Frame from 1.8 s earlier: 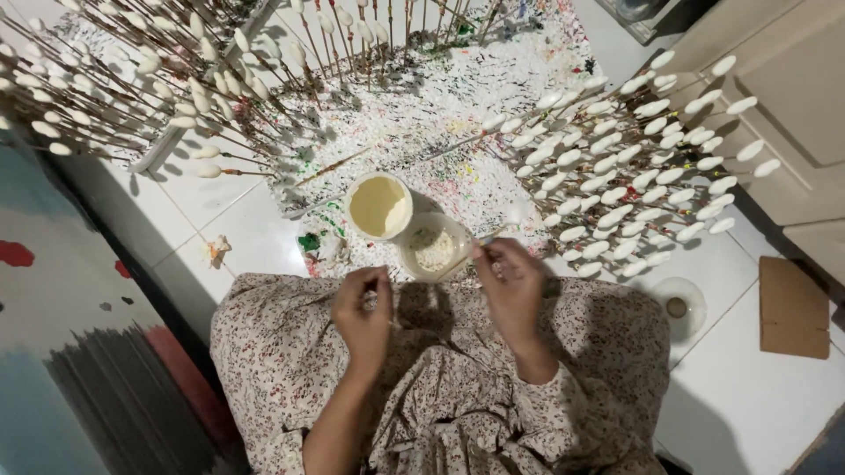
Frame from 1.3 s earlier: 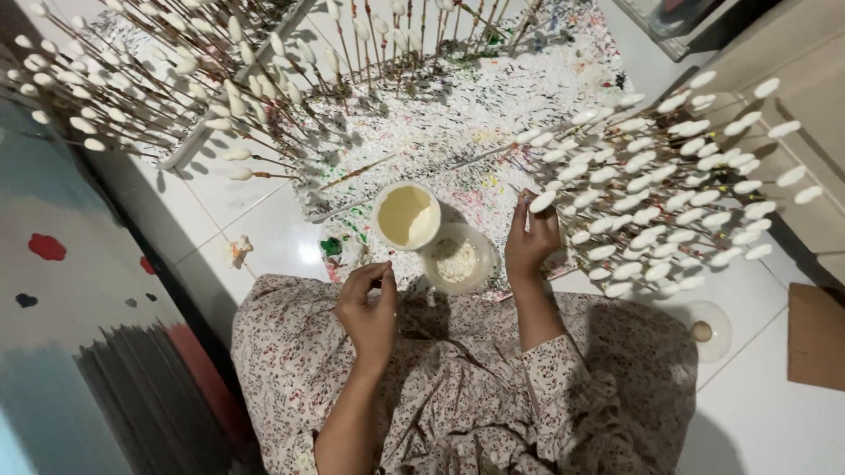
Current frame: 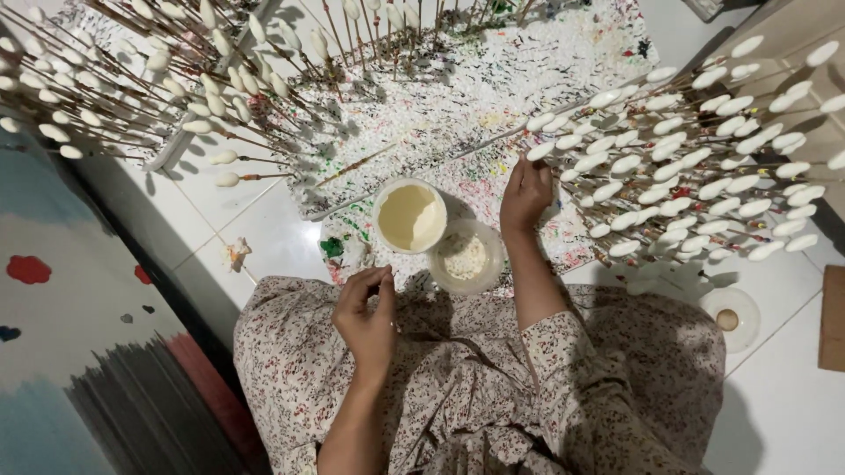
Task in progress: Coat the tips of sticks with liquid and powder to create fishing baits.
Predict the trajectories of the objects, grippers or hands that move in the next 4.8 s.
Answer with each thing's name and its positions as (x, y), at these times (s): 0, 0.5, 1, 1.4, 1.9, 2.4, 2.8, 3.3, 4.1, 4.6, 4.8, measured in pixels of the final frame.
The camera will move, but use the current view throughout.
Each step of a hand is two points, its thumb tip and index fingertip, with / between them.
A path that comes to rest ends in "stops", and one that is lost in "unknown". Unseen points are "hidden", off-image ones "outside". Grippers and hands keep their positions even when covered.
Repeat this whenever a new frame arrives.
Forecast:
thin stick with white coated tip: hidden hidden hidden hidden hidden (402, 35) (394, 37) (388, 26) (353, 168) (341, 220) hidden
left hand: (384, 277)/(386, 270) (384, 278)/(385, 271) (383, 276)/(386, 269) (370, 239)/(373, 231) (384, 88)/(383, 78) (406, 44)/(395, 29) (400, 38)/(400, 33) (393, 27)/(396, 18) (366, 208)/(374, 169) (354, 221)/(363, 216) (379, 210)/(387, 217)
right hand: (523, 158)/(524, 151) (525, 157)/(528, 148) (524, 163)/(531, 155) (527, 214)/(530, 206) (525, 223)/(526, 213) (521, 226)/(523, 210) (520, 225)/(522, 210) (519, 229)/(519, 214) (529, 237)/(524, 224) (532, 247)/(528, 235) (529, 244)/(524, 233)

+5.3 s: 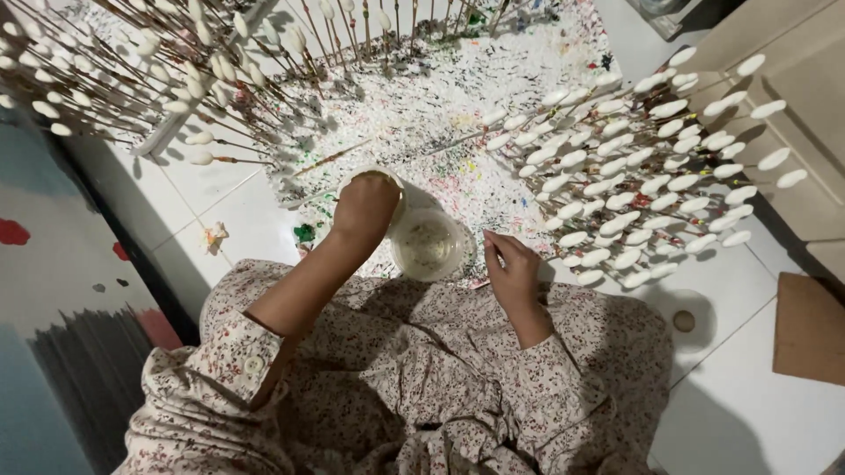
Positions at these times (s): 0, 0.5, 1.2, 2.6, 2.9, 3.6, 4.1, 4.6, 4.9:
left hand: (370, 192)/(373, 197) (372, 194)/(374, 200) (325, 257)/(327, 250) (341, 257)/(344, 250) (319, 262)/(322, 253) (315, 264)/(320, 256) (332, 257)/(334, 255) (327, 261)/(330, 253) (332, 264)/(330, 254)

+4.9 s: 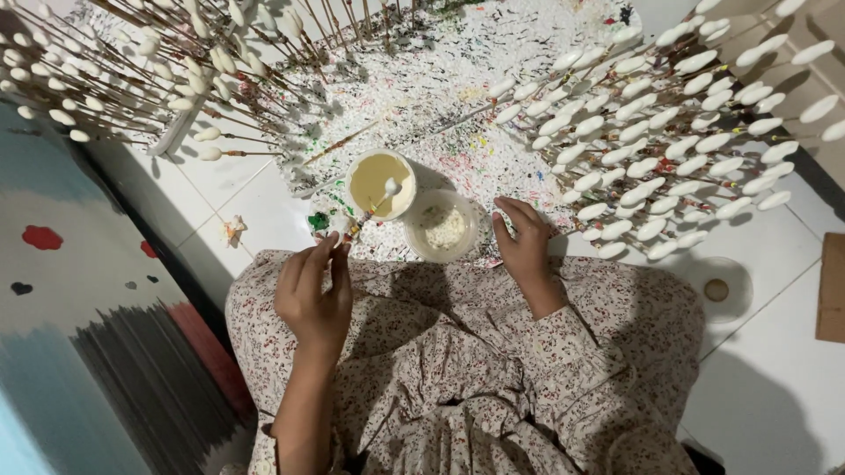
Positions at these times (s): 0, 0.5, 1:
thin stick with white coated tip: (363, 219) (408, 272) (406, 232)
left hand: (337, 244)/(334, 234) (376, 284)/(383, 288) (385, 224)/(381, 222)

